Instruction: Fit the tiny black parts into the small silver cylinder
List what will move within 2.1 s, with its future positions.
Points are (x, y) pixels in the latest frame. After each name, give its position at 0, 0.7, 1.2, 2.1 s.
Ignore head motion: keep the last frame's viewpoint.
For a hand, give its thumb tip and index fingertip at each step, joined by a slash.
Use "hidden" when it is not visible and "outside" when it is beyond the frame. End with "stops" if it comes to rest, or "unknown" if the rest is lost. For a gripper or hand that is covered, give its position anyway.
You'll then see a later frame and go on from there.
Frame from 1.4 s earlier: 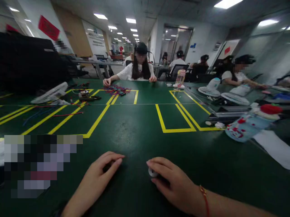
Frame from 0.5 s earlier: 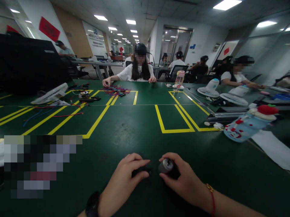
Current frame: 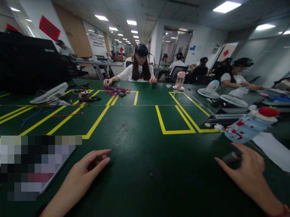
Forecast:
small silver cylinder: (231, 159) (230, 159) (230, 159) (152, 172)
left hand: (107, 159)/(109, 151) (109, 161)/(111, 156) (109, 162)/(111, 156) (110, 164)/(114, 159)
right hand: (221, 159)/(231, 144) (228, 153)/(228, 148) (241, 153)/(241, 153) (155, 182)/(145, 162)

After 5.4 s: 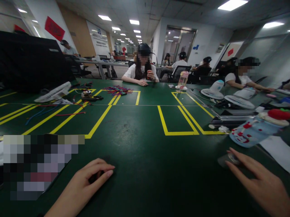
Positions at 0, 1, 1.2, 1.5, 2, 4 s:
small silver cylinder: (228, 160) (156, 175) (156, 174) (173, 170) (245, 168) (250, 164)
left hand: (112, 173)/(116, 167) (146, 173)/(151, 171) (147, 179)/(151, 177) (139, 177)/(144, 166) (102, 171)/(106, 159) (103, 172)/(108, 164)
right hand: (222, 168)/(222, 151) (160, 186)/(154, 170) (161, 187)/(155, 168) (172, 178)/(169, 160) (239, 170)/(246, 154) (202, 158)/(200, 153)

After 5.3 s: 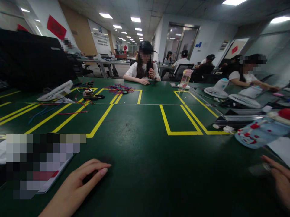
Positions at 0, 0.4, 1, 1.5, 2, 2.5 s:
small silver cylinder: (260, 169) (224, 164) (170, 182) (163, 185) (163, 183) (166, 190)
left hand: (106, 173)/(111, 165) (109, 172)/(114, 165) (164, 187)/(168, 172) (156, 184)/(167, 171) (156, 170)/(162, 188) (157, 175)/(173, 204)

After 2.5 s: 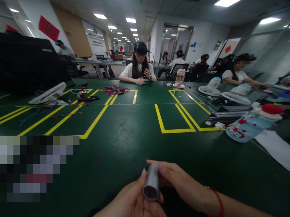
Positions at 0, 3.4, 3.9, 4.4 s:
small silver cylinder: (152, 182) (245, 155) (245, 155) (223, 158)
left hand: (149, 172)/(163, 198) (106, 166)/(111, 157) (106, 166)/(110, 158) (107, 165)/(112, 156)

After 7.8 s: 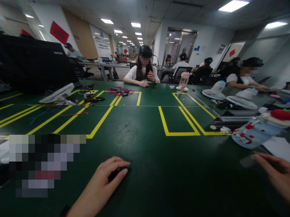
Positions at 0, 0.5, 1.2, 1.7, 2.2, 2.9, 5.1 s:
small silver cylinder: (248, 161) (248, 161) (251, 168) (168, 191) (159, 182) (203, 193) (254, 185)
left hand: (125, 170)/(130, 164) (125, 171)/(131, 163) (127, 172)/(132, 166) (141, 169)/(145, 161) (158, 173)/(160, 170) (144, 180)/(150, 167) (123, 169)/(126, 169)

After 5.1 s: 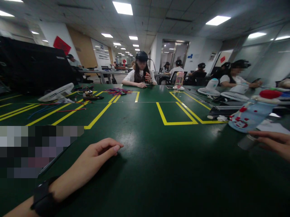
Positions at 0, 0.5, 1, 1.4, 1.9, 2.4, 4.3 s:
small silver cylinder: (247, 142) (173, 150) (158, 154) (158, 155) (179, 142) hidden (241, 139)
left hand: (120, 145)/(124, 149) (122, 148)/(126, 149) (158, 146)/(161, 150) (156, 145)/(159, 147) (146, 156)/(149, 141) (122, 137)/(123, 132) (123, 141)/(126, 138)

